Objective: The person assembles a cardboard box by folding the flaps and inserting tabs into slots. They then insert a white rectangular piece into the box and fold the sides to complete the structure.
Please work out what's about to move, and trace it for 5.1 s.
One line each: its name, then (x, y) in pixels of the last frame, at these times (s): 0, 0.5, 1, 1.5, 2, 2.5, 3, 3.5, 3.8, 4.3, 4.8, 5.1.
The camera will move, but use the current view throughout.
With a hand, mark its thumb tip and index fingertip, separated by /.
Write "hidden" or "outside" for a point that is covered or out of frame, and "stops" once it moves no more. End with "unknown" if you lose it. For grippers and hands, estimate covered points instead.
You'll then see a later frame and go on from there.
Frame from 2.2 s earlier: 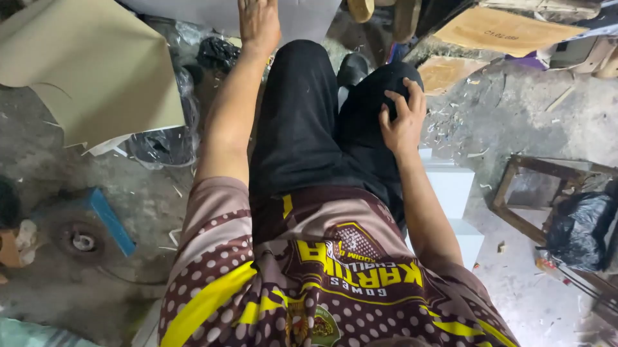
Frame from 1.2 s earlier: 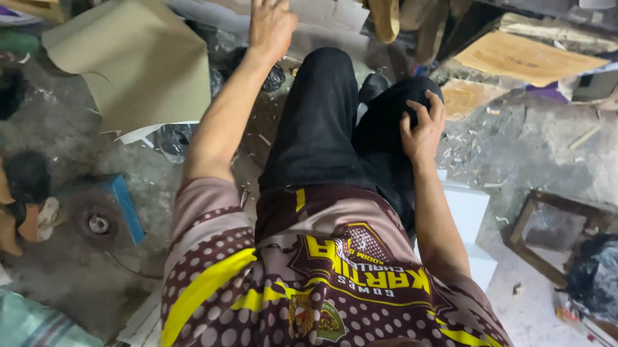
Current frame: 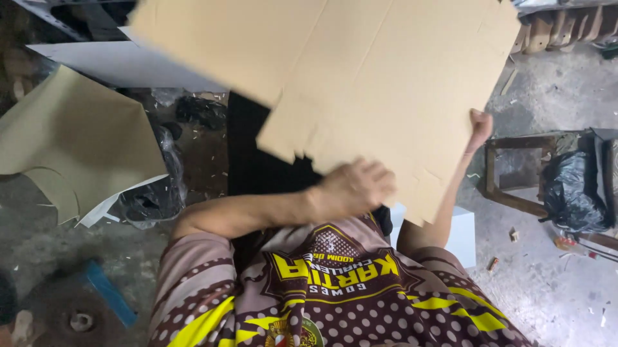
brown and white die-cut cardboard box blank: (357, 72) (321, 70) (304, 98) (302, 99) (311, 94) (308, 106) (307, 105) (304, 101) (303, 101) (311, 100) (309, 96) (312, 100)
left hand: (382, 191)/(389, 188) (213, 88)/(219, 91) (231, 130)/(227, 135) (228, 122)/(238, 119) (235, 124)/(243, 118) (215, 112)/(215, 110) (376, 129)/(382, 117) (379, 128)/(381, 128) (382, 124)/(376, 127) (142, 140)/(141, 143) (298, 160)/(294, 111) (299, 177)/(298, 157)
right hand: (452, 109)/(453, 80) (329, 130)/(328, 134) (297, 147)/(299, 151) (246, 129)/(241, 120) (267, 107)/(267, 109) (441, 133)/(420, 132) (388, 123)/(386, 134) (391, 125)/(392, 148) (389, 125)/(389, 134) (406, 134)/(412, 126) (318, 139)/(309, 119) (326, 169)/(320, 157)

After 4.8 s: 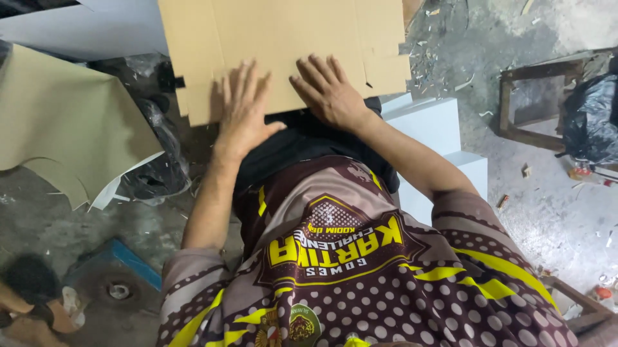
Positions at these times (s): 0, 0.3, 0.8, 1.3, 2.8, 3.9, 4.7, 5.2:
brown and white die-cut cardboard box blank: (287, 48) (290, 55) (283, 42) (279, 43) (284, 50) (288, 46) (271, 49) (272, 46)
left hand: (286, 127)/(272, 70) (286, 148)/(284, 125) (275, 74)/(247, 19) (256, 61)/(242, 34) (335, 83)/(328, 85) (337, 92)/(336, 49) (303, 108)/(305, 95) (226, 121)/(205, 106)
right hand: (305, 100)/(292, 77) (317, 134)/(308, 122) (296, 67)/(306, 25) (299, 88)/(309, 52) (362, 98)/(378, 77) (355, 98)/(368, 51) (311, 102)/(305, 88) (232, 105)/(242, 103)

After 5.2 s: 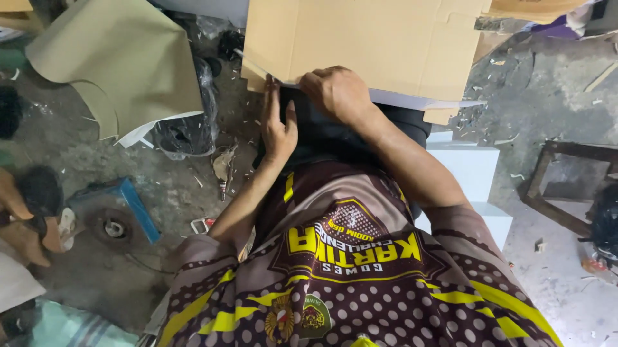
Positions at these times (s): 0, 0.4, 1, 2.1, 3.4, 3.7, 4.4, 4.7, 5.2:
brown and white die-cut cardboard box blank: (359, 46) (366, 44) (371, 41) (368, 41) (354, 57) (357, 50) (352, 87) stops
left hand: (289, 103)/(276, 82) (305, 103)/(298, 100) (301, 96)/(302, 97) (281, 95)/(271, 69) (365, 139)/(366, 99) (385, 106)/(379, 57) (372, 51)/(367, 14) (359, 53)/(353, 18) (317, 51)/(314, 23)
right hand: (302, 89)/(311, 90) (293, 100)/(298, 82) (296, 95)/(301, 87) (428, 131)/(433, 112) outside (473, 42)/(461, 4) (432, 95)/(418, 84) (407, 85)/(396, 69) (412, 58)/(418, 35)

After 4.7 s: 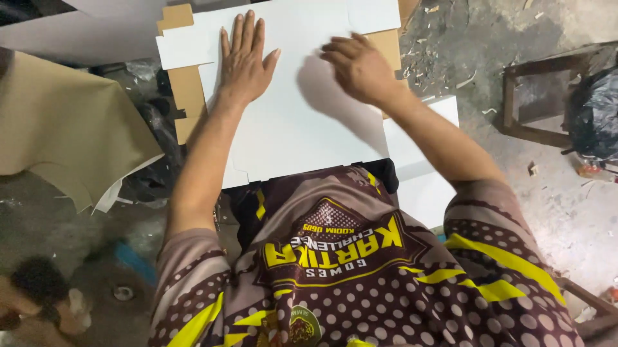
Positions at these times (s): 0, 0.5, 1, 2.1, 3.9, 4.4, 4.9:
brown and white die-cut cardboard box blank: (285, 89) (289, 88) (289, 88) (286, 72) (285, 63) (289, 64) (301, 60)
left hand: (278, 51)/(261, 19) (236, 63)/(224, 36) (198, 114)/(214, 64) (208, 65)/(222, 41) (266, 88)/(255, 51) unknown
right hand: (335, 67)/(319, 55) (331, 38)/(331, 14) (372, 64)/(349, 42) (338, 26)/outside (334, 18)/outside (344, 38)/(351, 28) (346, 21)/(350, 18)

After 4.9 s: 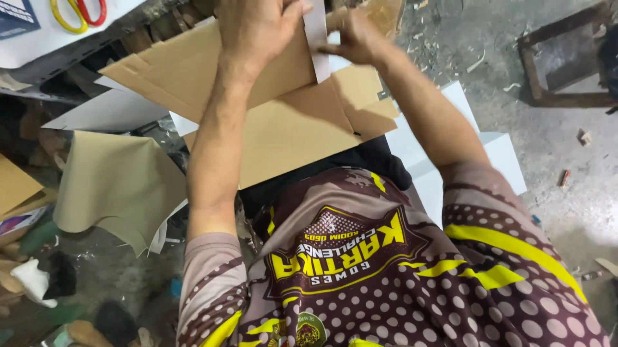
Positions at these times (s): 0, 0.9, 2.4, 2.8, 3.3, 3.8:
brown and white die-cut cardboard box blank: (280, 92) (277, 89) (262, 97) (258, 109) (262, 99) (250, 106)
left hand: (302, 1)/(272, 4) (309, 13)/(288, 21) (318, 28)/(292, 26) (317, 21)/(295, 17) (190, 58)/(175, 43) (178, 109)/(178, 127)
right hand: (315, 48)/(317, 45) (319, 7)/(319, 4) (342, 9)/outside outside (324, 48)/(324, 38) (322, 45)/(329, 52)

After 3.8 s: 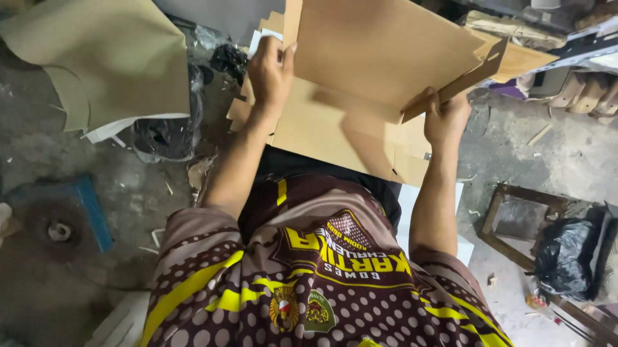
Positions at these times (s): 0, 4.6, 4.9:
brown and white die-cut cardboard box blank: (348, 89) (366, 89) (374, 91)
left hand: (293, 42)/(281, 57) outside/(291, 19) (339, 23)/(335, 7)
right hand: (435, 90)/(433, 99) (408, 29)/(421, 22) (381, 79)/(388, 51)

